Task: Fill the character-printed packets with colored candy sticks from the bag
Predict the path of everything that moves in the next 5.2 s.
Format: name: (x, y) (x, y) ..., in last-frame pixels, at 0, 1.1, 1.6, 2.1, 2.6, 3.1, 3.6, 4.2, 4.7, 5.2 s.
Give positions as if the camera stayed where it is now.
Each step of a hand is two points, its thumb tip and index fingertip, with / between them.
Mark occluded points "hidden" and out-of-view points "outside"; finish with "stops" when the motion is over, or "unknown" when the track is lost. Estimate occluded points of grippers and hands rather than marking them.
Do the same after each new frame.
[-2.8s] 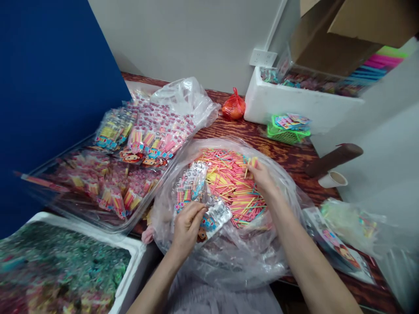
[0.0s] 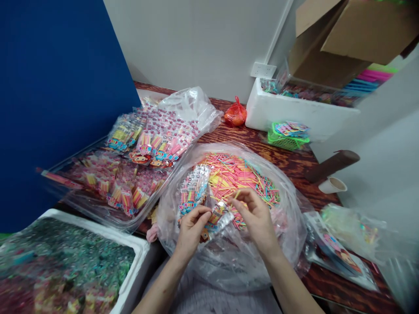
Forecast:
small bunch of colored candy sticks: (227, 202) (214, 218) hidden hidden hidden hidden hidden hidden hidden hidden
character-printed candy packet: (211, 219) (210, 220) (193, 207) (187, 202) (187, 200) (188, 200) (187, 201) hidden hidden hidden
left hand: (210, 213)/(212, 214) (209, 214)/(211, 217) (186, 201)/(187, 200) (187, 205)/(185, 195) (187, 203)/(179, 191) (187, 205)/(181, 191) (187, 204)/(182, 192) (191, 209)/(177, 188) unknown
right hand: (233, 200)/(234, 197) (231, 203)/(228, 208) (214, 194)/(212, 185) (200, 180)/(205, 176) (201, 177)/(205, 176) (197, 180)/(201, 180) (193, 177)/(199, 174) (198, 191)/(194, 182) (205, 177)/(191, 181) (198, 185)/(192, 186)

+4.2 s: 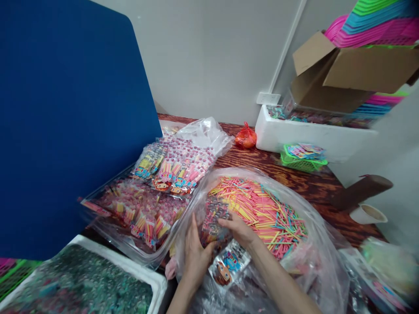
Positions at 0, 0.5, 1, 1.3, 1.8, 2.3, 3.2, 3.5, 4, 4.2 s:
stack of filled candy packets: (215, 222) (211, 225) (212, 223) (212, 225) (211, 223) (210, 226) (209, 225) (209, 226) (138, 214) (91, 184)
right hand: (219, 221)/(213, 210) (226, 206)/(210, 209) (217, 213)/(211, 213) (239, 210)/(228, 209) (229, 231)/(224, 224) (222, 230)/(218, 227) (217, 235)/(212, 228) (216, 239)/(213, 220) (190, 196)/(186, 197) (160, 184)/(156, 185)

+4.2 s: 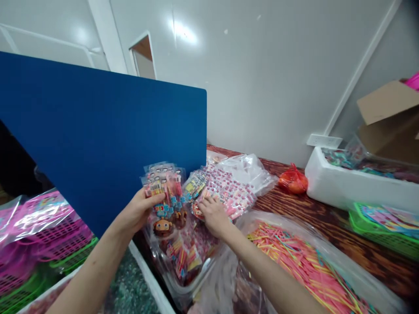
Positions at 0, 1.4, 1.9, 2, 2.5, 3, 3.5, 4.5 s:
stack of filled candy packets: (165, 199) (206, 190) (203, 191) (204, 191) (202, 189) (203, 191) (208, 198) (204, 197)
left hand: (169, 195)/(172, 188) (204, 190)/(203, 173) (198, 197)/(204, 185) (199, 195)/(205, 182) (202, 189)/(191, 176) (204, 186)/(191, 175) (216, 188)/(217, 179) (196, 193)/(195, 182)
right hand: (202, 211)/(199, 210) (206, 210)/(205, 205) (205, 213)/(204, 210) (205, 214)/(204, 211) (225, 214)/(221, 208) (223, 211)/(218, 207) (220, 214)/(217, 206) (211, 212)/(207, 202)

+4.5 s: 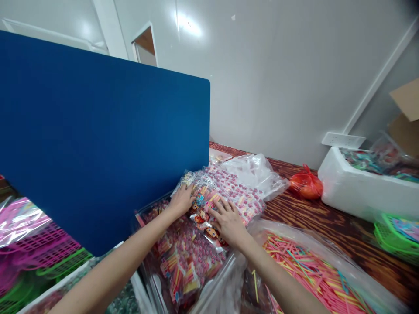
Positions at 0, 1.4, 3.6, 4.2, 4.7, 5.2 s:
left hand: (196, 198)/(195, 185) (211, 205)/(211, 202) outside outside outside outside
right hand: (212, 222)/(208, 209) (225, 213)/(219, 206) unknown

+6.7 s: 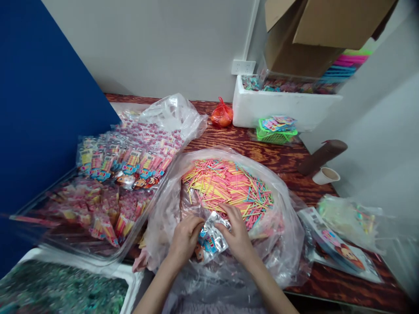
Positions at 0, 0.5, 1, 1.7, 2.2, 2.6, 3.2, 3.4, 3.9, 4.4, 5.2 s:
character-printed candy packet: hidden (203, 234) (198, 233) (195, 234) (196, 227) (222, 223) (195, 215) (195, 216) (196, 221) (196, 221) (197, 225)
small bunch of pink and yellow candy sticks: hidden hidden hidden hidden (231, 181) (229, 191) (226, 212) (227, 213) (226, 214) (227, 216) (230, 217)
left hand: (203, 223)/(206, 227) (204, 222)/(205, 228) (196, 220)/(199, 216) (196, 221)/(197, 220) (196, 213)/(198, 214) (223, 209)/(231, 210) (195, 207)/(196, 210) (194, 207)/(197, 208) (195, 209)/(198, 210) (195, 211)/(199, 212) (196, 214)/(199, 211)
right hand: (217, 222)/(217, 209) (217, 221)/(220, 228) (223, 196)/(222, 197) (224, 184)/(224, 186) (226, 184)/(229, 186) (216, 209)/(217, 212) (220, 216)/(217, 219) (221, 216)/(217, 220) (220, 217)/(216, 221) (220, 219)/(217, 223) (224, 221)/(220, 224)

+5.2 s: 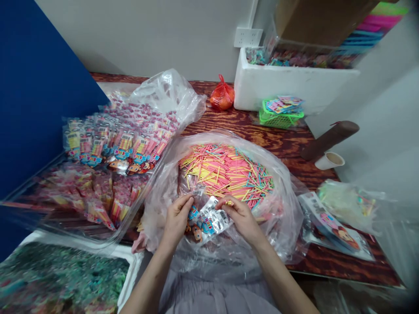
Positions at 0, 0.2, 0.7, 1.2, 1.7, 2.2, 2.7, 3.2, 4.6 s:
character-printed candy packet: (194, 209) (200, 212) (210, 220) (208, 220) (204, 218) (180, 204) (181, 193) (178, 196) (175, 195)
small bunch of pink and yellow candy sticks: (228, 202) (230, 201) (237, 183) (220, 192) hidden hidden hidden hidden hidden
left hand: (193, 199)/(196, 196) (197, 202)/(201, 201) (208, 206)/(214, 208) (206, 208)/(211, 204) (203, 210)/(207, 205) (177, 195)/(178, 192) (172, 185)/(168, 176) (174, 187)/(159, 177) (236, 247)/(283, 276)
right hand: (222, 206)/(218, 208) (223, 205)/(220, 208) (238, 178)/(237, 177) (215, 196)/(212, 190) (212, 203)/(206, 205) (218, 210)/(211, 207) (244, 187)/(238, 186) (239, 180)/(236, 180) (239, 189)/(235, 189)

